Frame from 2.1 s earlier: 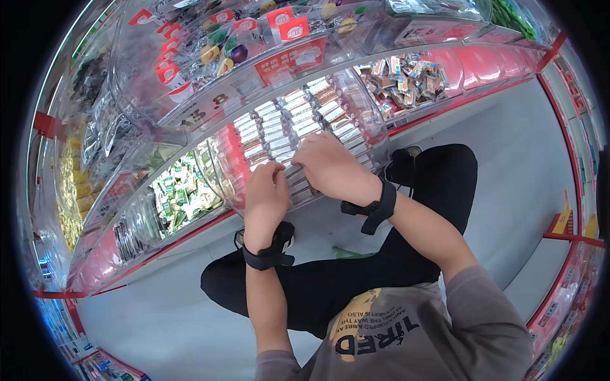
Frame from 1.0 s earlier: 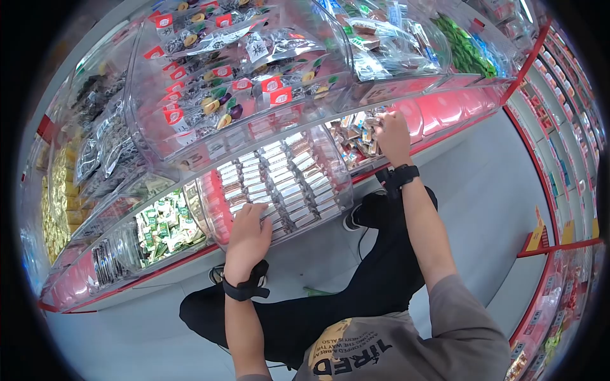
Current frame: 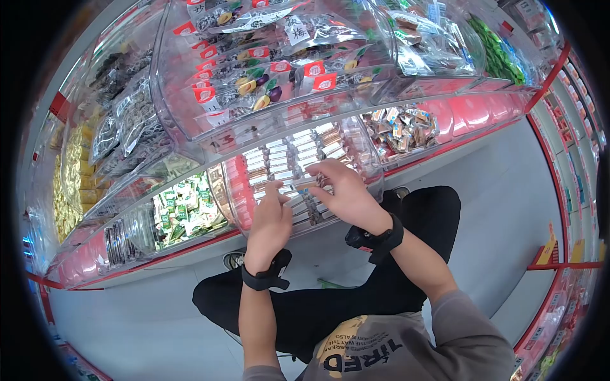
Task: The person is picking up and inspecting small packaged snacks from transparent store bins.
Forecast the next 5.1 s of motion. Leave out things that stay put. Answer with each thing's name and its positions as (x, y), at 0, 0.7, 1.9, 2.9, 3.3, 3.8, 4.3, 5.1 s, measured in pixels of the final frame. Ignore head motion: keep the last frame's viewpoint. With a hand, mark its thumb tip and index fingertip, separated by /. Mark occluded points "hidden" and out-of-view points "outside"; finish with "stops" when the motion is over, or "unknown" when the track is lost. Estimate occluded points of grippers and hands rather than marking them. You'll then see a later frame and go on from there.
small brown snack in clear wrapper: (306, 183) (289, 192) hidden hidden hidden hidden hidden hidden
small brown snack in clear wrapper: hidden hidden hidden (378, 150) (307, 173) (293, 192) (289, 189) (282, 186)
left hand: (283, 206)/(280, 185) (282, 209)/(281, 186) (285, 210)/(288, 191) (285, 209)/(287, 191) (285, 207)/(281, 182) (294, 198)/(288, 185) (290, 198)/(281, 181) (289, 195)/(274, 173)
right hand: (315, 189)/(309, 171) (304, 195)/(294, 185) (375, 153)/(370, 143) (389, 153)/(389, 130) (319, 182)/(313, 158) (302, 194)/(297, 180) (301, 188)/(306, 185) (299, 193)/(292, 186)

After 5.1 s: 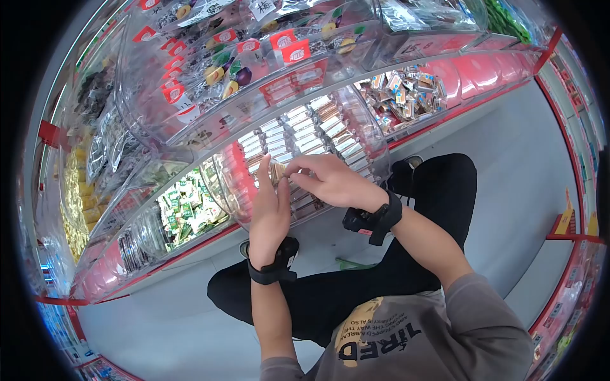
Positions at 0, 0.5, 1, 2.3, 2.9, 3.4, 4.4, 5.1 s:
small brown snack in clear wrapper: hidden hidden hidden hidden hidden (372, 108) (341, 125) (313, 149)
left hand: (286, 180)/(269, 158) (282, 185)/(279, 166) (285, 187)/(273, 161) (281, 167)/(283, 163) (292, 168)/(283, 167) (281, 168)/(285, 164) (287, 165)/(289, 169) (320, 163)/(295, 168)
right hand: (297, 178)/(289, 170) (307, 178)/(283, 162) (304, 177)/(288, 162) (427, 95)/(416, 89) (371, 113)/(358, 94) (369, 117)/(362, 100) (346, 133)/(339, 118) (343, 147)/(337, 139)

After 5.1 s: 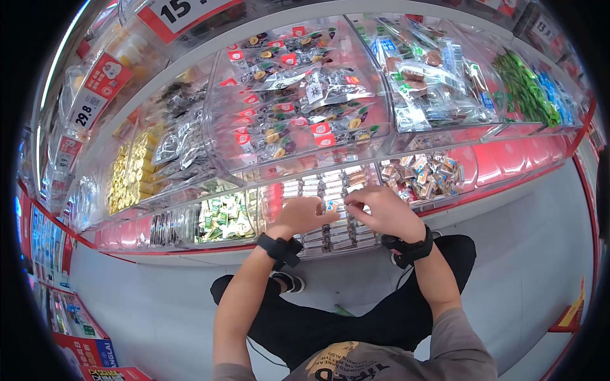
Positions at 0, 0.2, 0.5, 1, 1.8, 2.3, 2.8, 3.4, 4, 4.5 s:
small brown snack in clear wrapper: (332, 206) (332, 205) (317, 195) (300, 195) hidden hidden hidden hidden hidden hidden
left hand: (336, 218)/(317, 216) (337, 217)/(319, 209) (319, 201)/(307, 190) (307, 196)/(298, 194) (315, 206)/(311, 200) (316, 205)/(309, 200) (311, 204)/(311, 204) (310, 206)/(313, 207) (305, 202)/(309, 201) (310, 210)/(310, 205)
right hand: (352, 211)/(349, 203) (354, 210)/(351, 203) (354, 209)/(353, 204) (355, 210)/(355, 205) (355, 209)/(355, 205) (356, 209)/(356, 206) (364, 201)/(360, 199) (416, 178)/(416, 162) (415, 186)/(414, 170) (415, 179)/(420, 171)

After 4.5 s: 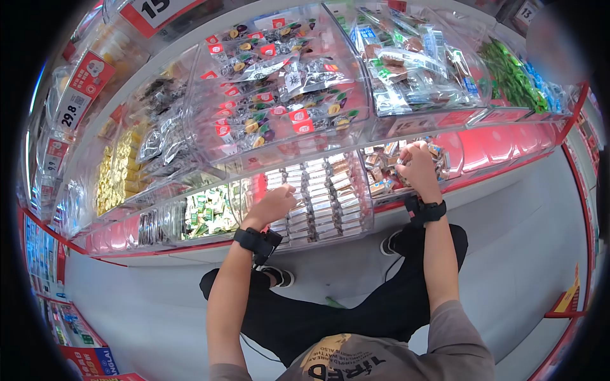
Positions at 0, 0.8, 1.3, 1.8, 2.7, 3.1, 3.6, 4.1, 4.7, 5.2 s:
small brown snack in clear wrapper: (403, 160) (335, 197) (339, 199) (320, 195) (278, 183) (283, 184) hidden hidden hidden hidden
small brown snack in clear wrapper: hidden hidden hidden hidden hidden hidden hidden hidden (403, 168) (367, 188)
left hand: (294, 201)/(294, 196) (304, 192)/(304, 186) (300, 206)/(299, 192) (306, 194)/(305, 185) (286, 185)/(281, 181) (293, 197)/(286, 192) (289, 197)/(291, 190) (287, 196)/(294, 191) (291, 188)/(289, 194) (291, 191)/(297, 188)
right hand: (400, 167)/(404, 158) (341, 201)/(349, 194) (347, 213)/(346, 207) (335, 212)/(322, 190) (318, 215)/(314, 192) (319, 215)/(316, 197) (318, 218)/(314, 201) (402, 157)/(396, 148) (402, 174)/(408, 161) (372, 176)/(359, 181)

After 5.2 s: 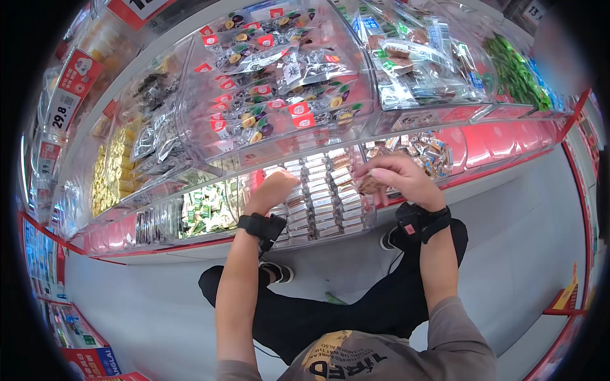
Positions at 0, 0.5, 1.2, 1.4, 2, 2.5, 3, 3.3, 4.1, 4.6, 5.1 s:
small brown snack in clear wrapper: (370, 185) (301, 199) (306, 190) (305, 194) (294, 197) (285, 172) (293, 179) hidden hidden hidden hidden
left hand: (290, 186)/(296, 183) (292, 200)/(298, 189) (302, 198)/(295, 195) (299, 189)/(297, 193) (308, 204)/(297, 202) (290, 175)/(286, 172) (292, 182)/(295, 175) (290, 182)/(296, 177) (295, 178)/(295, 179) stops
right hand: (375, 173)/(361, 177) (322, 192)/(312, 184) (325, 216)/(313, 205) (324, 214)/(310, 198) (322, 211)/(315, 195) (321, 217)/(308, 183) (321, 222)/(305, 187) (339, 212)/(325, 197) (395, 169)/(397, 155) stops

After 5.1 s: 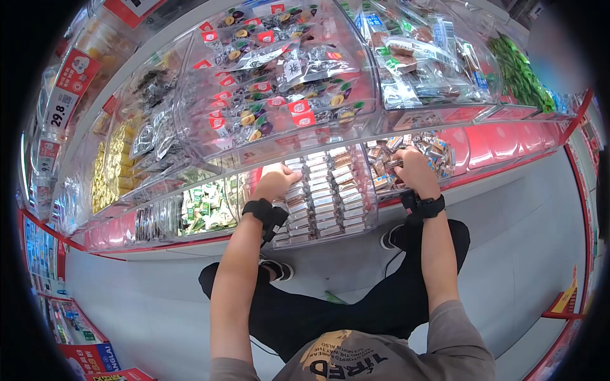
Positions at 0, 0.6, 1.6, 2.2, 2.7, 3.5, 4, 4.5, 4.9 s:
small brown snack in clear wrapper: (394, 165) (391, 163) (322, 186) (315, 185) (304, 175) (303, 177) hidden hidden hidden
left hand: (300, 177)/(293, 179) (296, 177)/(299, 175) (302, 178)/(300, 178) (306, 181)/(304, 179) (300, 181)/(316, 158) (306, 180)/(306, 169) (295, 170)/(285, 171) (288, 172)/(293, 168) (289, 171)/(295, 169)
right hand: (399, 167)/(397, 159) (398, 161)/(392, 160) (346, 195)/(342, 183) (328, 223)/(325, 213) (315, 222)/(311, 201) (314, 218)/(316, 188) (311, 232)/(310, 217) (312, 232)/(310, 218) (395, 167)/(390, 165)

